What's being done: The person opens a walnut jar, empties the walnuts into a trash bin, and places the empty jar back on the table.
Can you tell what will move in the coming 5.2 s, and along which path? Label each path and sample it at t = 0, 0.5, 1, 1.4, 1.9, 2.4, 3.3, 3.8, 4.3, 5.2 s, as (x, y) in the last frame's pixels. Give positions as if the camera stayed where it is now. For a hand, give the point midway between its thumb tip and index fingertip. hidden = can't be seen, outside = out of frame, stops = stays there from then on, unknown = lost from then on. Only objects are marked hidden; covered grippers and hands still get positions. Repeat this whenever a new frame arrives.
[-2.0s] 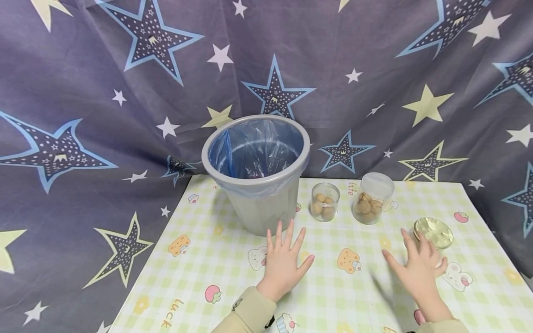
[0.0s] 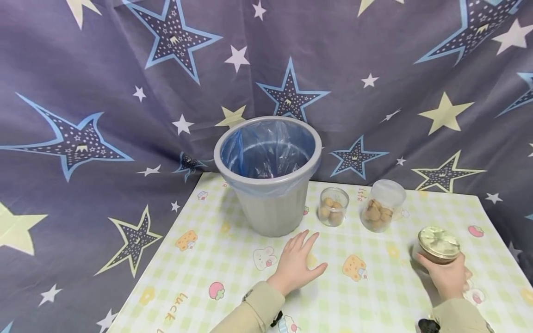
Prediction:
clear plastic screw-top jar: (431, 251) (413, 250) (395, 254) (376, 255) (357, 256) (348, 259) (337, 258) (338, 259) (334, 260) (333, 261)
gold metal jar lid: (439, 242) (414, 240) (389, 242) (369, 244) (346, 249) (335, 253) (326, 249) (327, 249) (322, 250) (321, 251)
right hand: (427, 250) (405, 248) (384, 251) (367, 252) (344, 254) (334, 255) (323, 254) (322, 256) (319, 256) (318, 258)

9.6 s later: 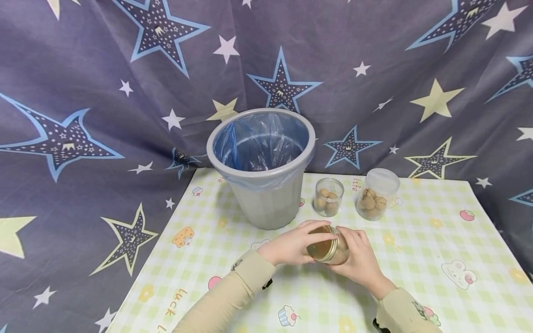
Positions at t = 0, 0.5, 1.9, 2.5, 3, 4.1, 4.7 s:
left hand: (319, 247) (321, 244) (318, 246) (320, 238) (318, 248) (326, 239) (323, 249)

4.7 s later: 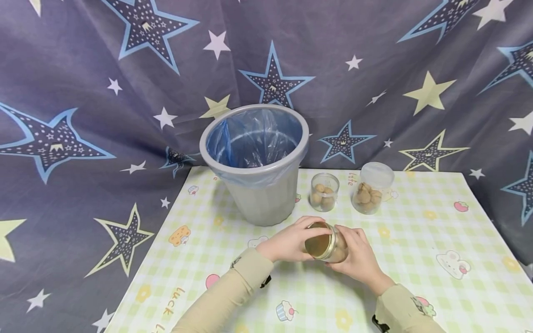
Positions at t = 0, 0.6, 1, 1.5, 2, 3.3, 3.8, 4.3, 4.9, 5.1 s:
clear plastic screw-top jar: (337, 246) (336, 240) (338, 238) (353, 236) (369, 229) (374, 225) stops
gold metal jar lid: (320, 240) (314, 231) (314, 232) (316, 231) (321, 232) (331, 241) stops
left hand: (318, 244) (314, 231) (313, 230) (314, 229) (316, 229) (309, 237) (306, 240) (303, 236) (307, 215) (307, 206)
right hand: (322, 246) (325, 241) (329, 240) (344, 237) (360, 231) (365, 226) stops

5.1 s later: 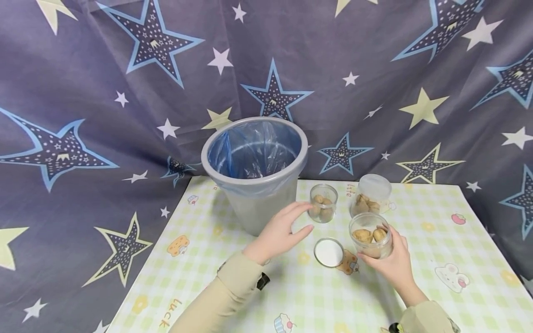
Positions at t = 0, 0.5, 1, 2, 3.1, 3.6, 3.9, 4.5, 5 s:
clear plastic screw-top jar: (371, 237) (371, 236) (371, 234) (372, 224) (344, 149) (314, 145) (310, 142) (305, 141) (299, 140)
left hand: (306, 215) (266, 173) (220, 155) (212, 163) stops
right hand: (362, 238) (362, 237) (363, 236) (364, 226) (335, 156) (312, 147) (306, 144) (301, 139) (295, 139)

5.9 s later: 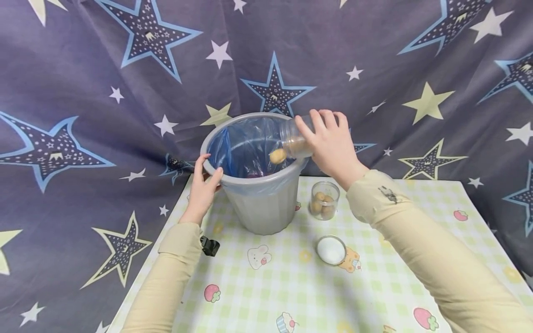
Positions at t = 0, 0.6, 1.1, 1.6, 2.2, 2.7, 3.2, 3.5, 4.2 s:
clear plastic screw-top jar: (301, 137) (298, 139) (297, 139) (303, 136) (309, 132) (328, 139) (345, 154) (360, 162) (397, 191)
right hand: (300, 131) (297, 128) (296, 127) (302, 131) (307, 137) (322, 145) (338, 159) (353, 167) (387, 194)

